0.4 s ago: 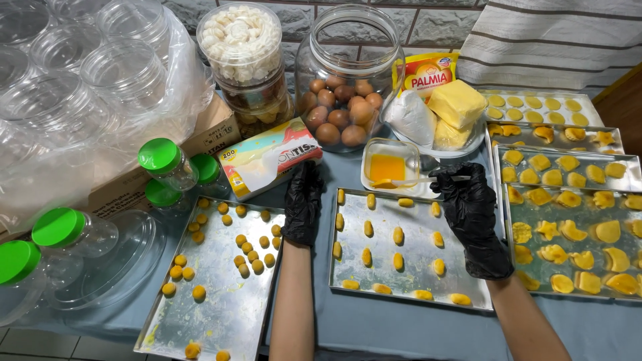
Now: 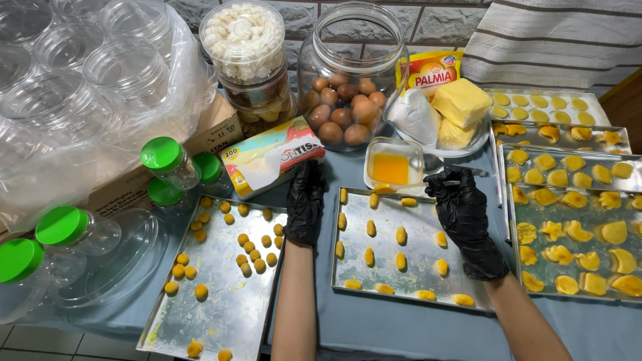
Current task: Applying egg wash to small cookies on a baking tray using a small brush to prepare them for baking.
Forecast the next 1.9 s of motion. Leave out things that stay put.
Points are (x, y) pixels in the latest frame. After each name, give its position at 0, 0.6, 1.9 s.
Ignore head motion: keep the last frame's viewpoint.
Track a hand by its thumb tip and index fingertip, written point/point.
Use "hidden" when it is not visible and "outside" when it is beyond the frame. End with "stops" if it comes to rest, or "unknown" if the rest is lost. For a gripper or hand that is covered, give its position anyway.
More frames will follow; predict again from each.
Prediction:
small pastry brush: (403, 187) (400, 195) (396, 211)
right hand: (430, 177)/(438, 175) (428, 177)/(435, 177) (422, 188)/(425, 186)

